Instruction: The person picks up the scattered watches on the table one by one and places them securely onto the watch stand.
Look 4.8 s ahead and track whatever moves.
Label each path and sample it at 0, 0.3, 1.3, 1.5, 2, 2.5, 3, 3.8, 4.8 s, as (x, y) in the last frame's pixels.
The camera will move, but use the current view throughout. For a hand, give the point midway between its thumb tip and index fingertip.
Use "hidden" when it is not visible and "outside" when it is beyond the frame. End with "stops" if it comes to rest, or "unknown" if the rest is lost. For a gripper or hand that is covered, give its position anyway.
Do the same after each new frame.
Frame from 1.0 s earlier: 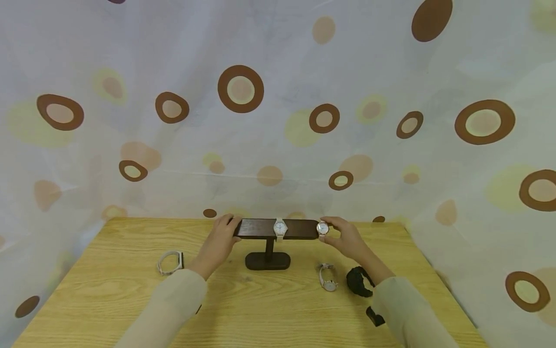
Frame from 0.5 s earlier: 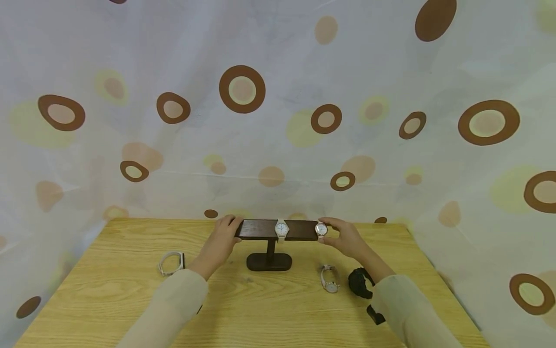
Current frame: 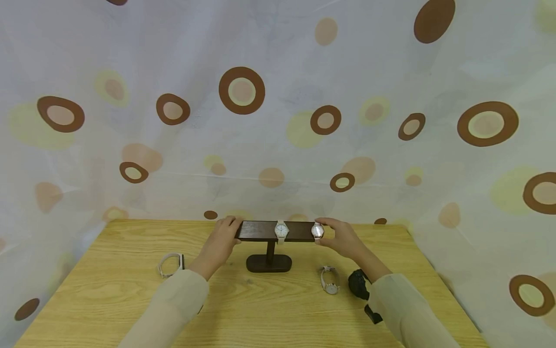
silver-dial wristwatch with a slim band: (317, 231) (316, 231) (314, 232) (313, 231) (308, 232) (301, 232) (297, 231) stops
left hand: (251, 228) (250, 228) (250, 227) (250, 228) (250, 228) (250, 228) (250, 228) (251, 229) (217, 251)
right hand: (320, 228) (318, 228) (316, 230) (316, 230) (310, 231) (304, 231) (301, 230) (300, 230) (305, 227)

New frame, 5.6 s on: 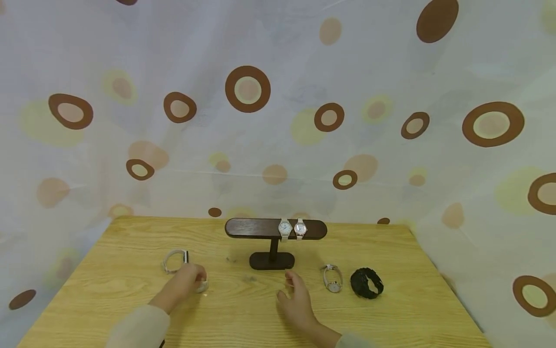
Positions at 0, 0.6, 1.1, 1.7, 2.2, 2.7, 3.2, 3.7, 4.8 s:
cream-dial wristwatch with a pale band: (202, 284) (213, 286) (238, 280) (255, 278) (255, 279) (255, 281) (246, 276) (233, 272) (213, 235)
left hand: (214, 278) (226, 278) (247, 271) (261, 268) (264, 275) (264, 277) (256, 273) (242, 268) (225, 234)
right hand: (288, 275) (263, 281) (259, 279) (267, 271) (267, 270) (267, 271) (279, 270) (309, 259) (315, 229)

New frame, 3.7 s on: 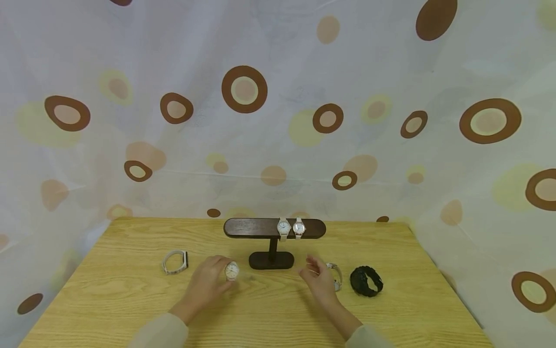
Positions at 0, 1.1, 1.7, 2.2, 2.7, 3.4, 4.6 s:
cream-dial wristwatch with a pale band: (232, 272) (211, 236) (219, 229) (223, 227) (225, 227) (227, 227) (234, 227)
left hand: (241, 268) (224, 234) (231, 227) (234, 225) (237, 225) (239, 227) (245, 227)
right hand: (308, 258) (314, 228) stops

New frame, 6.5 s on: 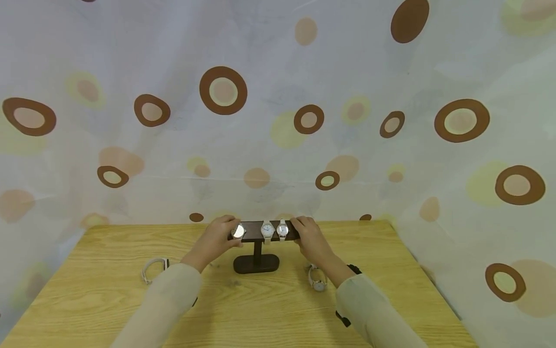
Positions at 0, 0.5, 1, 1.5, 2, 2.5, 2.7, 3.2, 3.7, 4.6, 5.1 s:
cream-dial wristwatch with a pale band: (237, 231) (245, 231) (249, 230) stops
white-dial silver wristwatch: (317, 279) (317, 279) (317, 279) (317, 279) (317, 279) (317, 279) (317, 279) (317, 279) (315, 279) (307, 285) (287, 291)
left hand: (250, 231) (257, 231) (261, 230) (261, 231) (254, 231) (254, 231) (252, 231) (227, 235) (237, 258) (277, 274) (285, 279)

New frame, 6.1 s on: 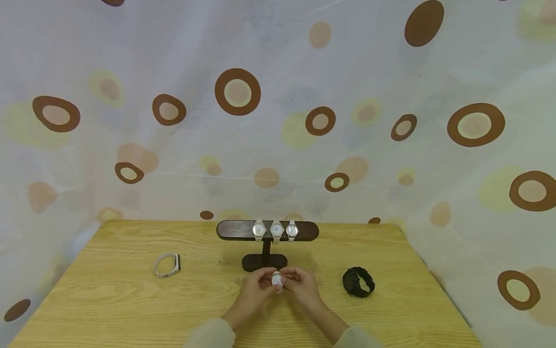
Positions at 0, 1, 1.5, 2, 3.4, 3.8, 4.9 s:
white-dial silver wristwatch: (277, 279) (262, 274) (236, 267) (214, 251) (218, 229) (220, 229) (226, 228)
left hand: (285, 273) (271, 270) (248, 263) (226, 249) (231, 228) (232, 227) (240, 228)
right hand: (287, 271) (278, 266) (313, 257) (320, 238) (307, 229) stops

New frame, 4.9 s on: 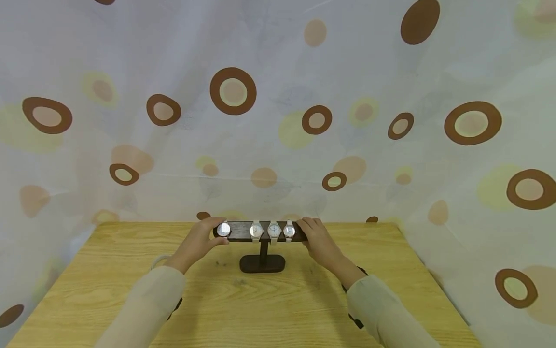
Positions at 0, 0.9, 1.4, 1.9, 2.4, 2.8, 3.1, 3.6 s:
white-dial silver wristwatch: (223, 229) (240, 232) stops
left hand: (237, 229) (252, 230) (252, 230) (219, 233) (201, 238) (191, 251) (188, 258) (189, 262)
right hand: (304, 230) (304, 230) (304, 230) (305, 229) (305, 229) (311, 229) (315, 242) (292, 271)

